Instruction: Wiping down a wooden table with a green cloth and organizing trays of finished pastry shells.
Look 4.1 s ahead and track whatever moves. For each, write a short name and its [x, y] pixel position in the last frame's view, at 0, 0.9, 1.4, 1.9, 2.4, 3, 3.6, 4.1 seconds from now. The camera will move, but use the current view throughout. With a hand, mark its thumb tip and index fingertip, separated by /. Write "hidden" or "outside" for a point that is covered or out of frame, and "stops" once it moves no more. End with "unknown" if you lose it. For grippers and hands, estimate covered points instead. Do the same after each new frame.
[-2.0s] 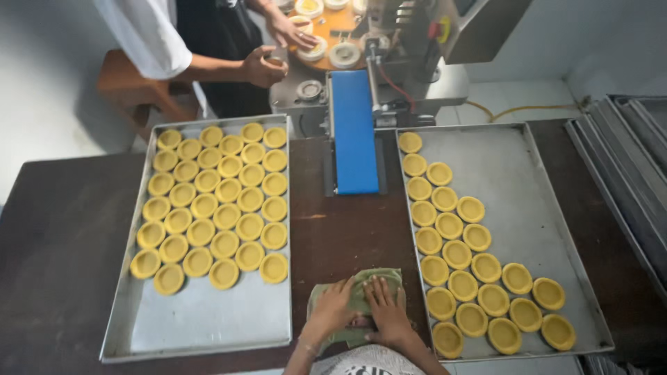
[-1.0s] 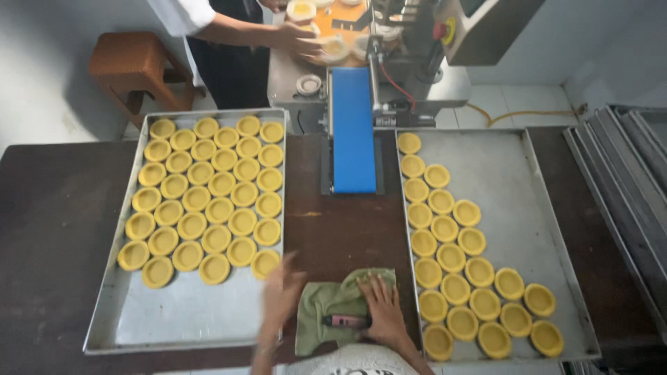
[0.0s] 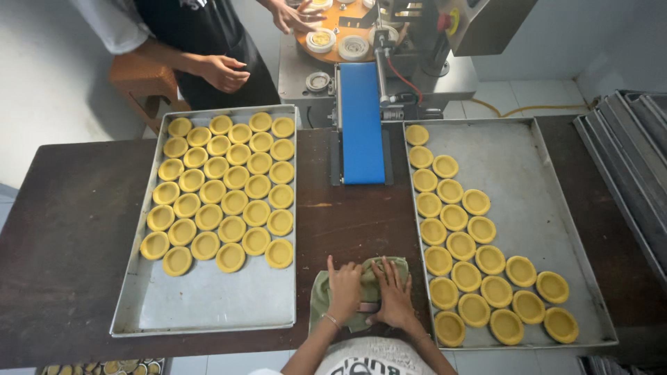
right hand: [369, 332]/[374, 270] [370, 328]/[372, 269] [354, 314]/[359, 262] [361, 317]/[371, 268] [380, 299]/[400, 263] [390, 268]/[401, 246] [390, 269]/[398, 249] [388, 270]/[394, 250]

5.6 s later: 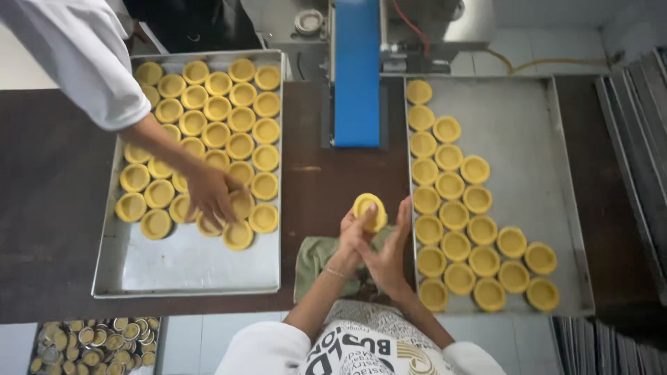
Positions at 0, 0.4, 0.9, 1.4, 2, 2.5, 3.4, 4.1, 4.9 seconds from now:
yellow pastry shell: [369, 211] [406, 263] [446, 249] [507, 259] [520, 207] [509, 208] [502, 208] stops
yellow pastry shell: hidden hidden hidden hidden [374, 83] [374, 83] [414, 214] [521, 238] [535, 227]
left hand: [378, 210]/[371, 209] [416, 289]/[414, 249] [459, 260]/[431, 234] [503, 272]/[513, 254] [450, 240]/[427, 219] [356, 196]/[343, 192] [422, 221]/[412, 203] [530, 253]/[516, 237] [348, 201]/[349, 200]
right hand: [355, 244]/[406, 207] [405, 265]/[440, 233] [439, 263]/[462, 233] [486, 271]/[499, 234] [533, 192]/[527, 191] [496, 228]/[502, 216] [405, 223]/[440, 182] [501, 249]/[504, 215] [519, 233]/[537, 222]

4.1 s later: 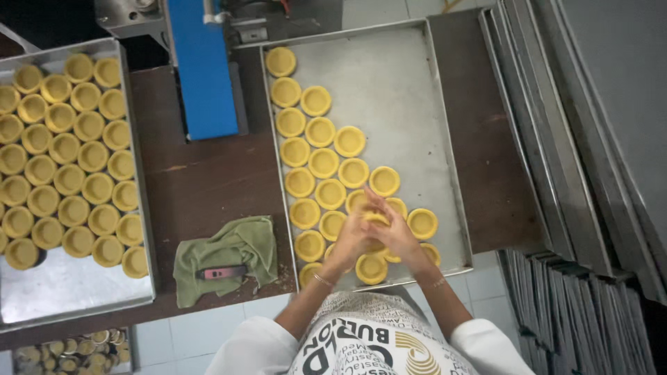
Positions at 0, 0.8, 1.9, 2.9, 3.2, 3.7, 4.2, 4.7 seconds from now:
yellow pastry shell: [375, 221] [418, 197] stops
yellow pastry shell: hidden [178, 57] [252, 218] [382, 239] [386, 159] [380, 152] stops
left hand: [387, 234]/[383, 216] [218, 204]/[230, 199] [263, 231]/[266, 214] [397, 264]/[389, 234] [345, 208]/[333, 193] [331, 220]/[327, 210] [289, 231]/[286, 225] [198, 254]/[190, 244]
right hand: [361, 233]/[369, 195] [404, 205]/[419, 191] [234, 232]/[278, 191] [363, 234]/[364, 224] [395, 141]/[393, 145] [405, 222]/[411, 202] [373, 219]/[378, 197] [240, 254]/[239, 243]

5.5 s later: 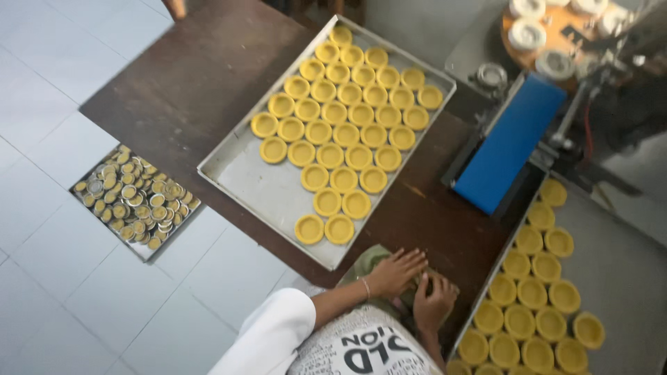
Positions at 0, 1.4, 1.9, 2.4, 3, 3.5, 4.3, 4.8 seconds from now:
green cloth: [388, 279] [400, 292] stops
yellow pastry shell: [310, 228] [310, 228] [310, 228] [310, 228] [311, 235] [266, 188] [247, 147] [242, 148]
left hand: [417, 288]/[434, 266] [276, 217]/[265, 202] [275, 218]/[266, 201] [279, 219]/[270, 202] [312, 238]/[302, 231] [302, 225]/[286, 199] [264, 166]/[255, 146] [360, 258]/[342, 235]
right hand: [428, 279]/[431, 280] [356, 231]/[378, 217] [352, 235]/[372, 219] [355, 237]/[376, 220] [405, 307]/[412, 294] [451, 312]/[455, 310] [394, 247]/[391, 241] [398, 276]/[394, 272]

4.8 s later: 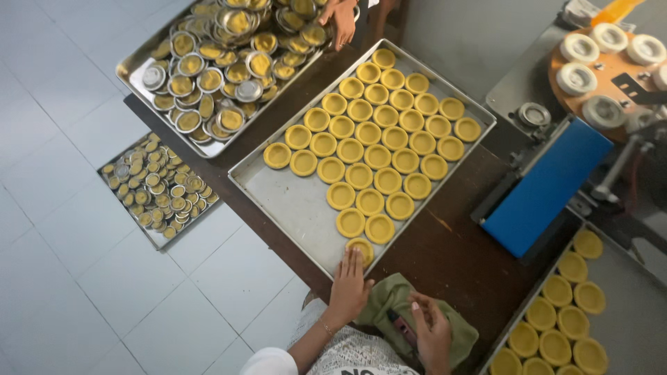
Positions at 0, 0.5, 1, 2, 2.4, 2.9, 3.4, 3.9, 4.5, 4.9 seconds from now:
yellow pastry shell: [360, 251] [355, 252] [335, 258] [244, 175] [243, 172] [241, 169] [252, 171] stops
left hand: [378, 283]/[361, 256] [373, 290]/[360, 265] [360, 286]/[344, 265] [271, 188]/[269, 173] [265, 176]/[274, 172] [265, 183]/[268, 172] [269, 195]/[258, 178] [308, 194]/[311, 171] [327, 218]/[344, 210] [337, 254]/[350, 244]
right hand: [416, 308]/[411, 303] [455, 352]/[450, 344] outside [375, 280]/[373, 274] [386, 279]/[384, 272] [388, 280]/[385, 273] [383, 286]/[380, 282] [386, 305]/[384, 297] [388, 315]/[386, 307] [394, 315]/[391, 307]

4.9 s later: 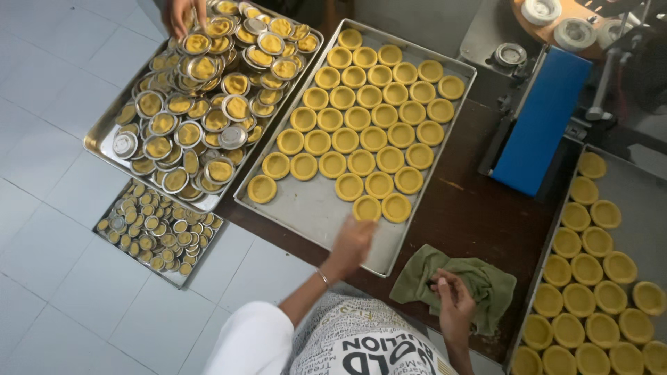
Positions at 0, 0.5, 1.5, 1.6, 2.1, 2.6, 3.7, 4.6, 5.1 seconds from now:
green cloth: [454, 288] [449, 293] [439, 278] [438, 280] [439, 281] [441, 281] [435, 283] [451, 284] [444, 283]
left hand: [370, 243]/[379, 230] [456, 280]/[463, 257] [471, 284]/[471, 262] [469, 285]/[471, 260] [471, 281]/[465, 269] [472, 281]/[468, 260] [469, 266]/[472, 271] [468, 268]/[469, 254] [459, 271]/[468, 258]
right hand: [444, 285]/[438, 279] [481, 285]/[491, 272] [483, 302]/[486, 280] [481, 306]/[487, 277] [493, 302]/[494, 281] [493, 300]/[494, 283] [481, 303]/[490, 282] [482, 307]/[497, 284] [575, 341]/[578, 339]

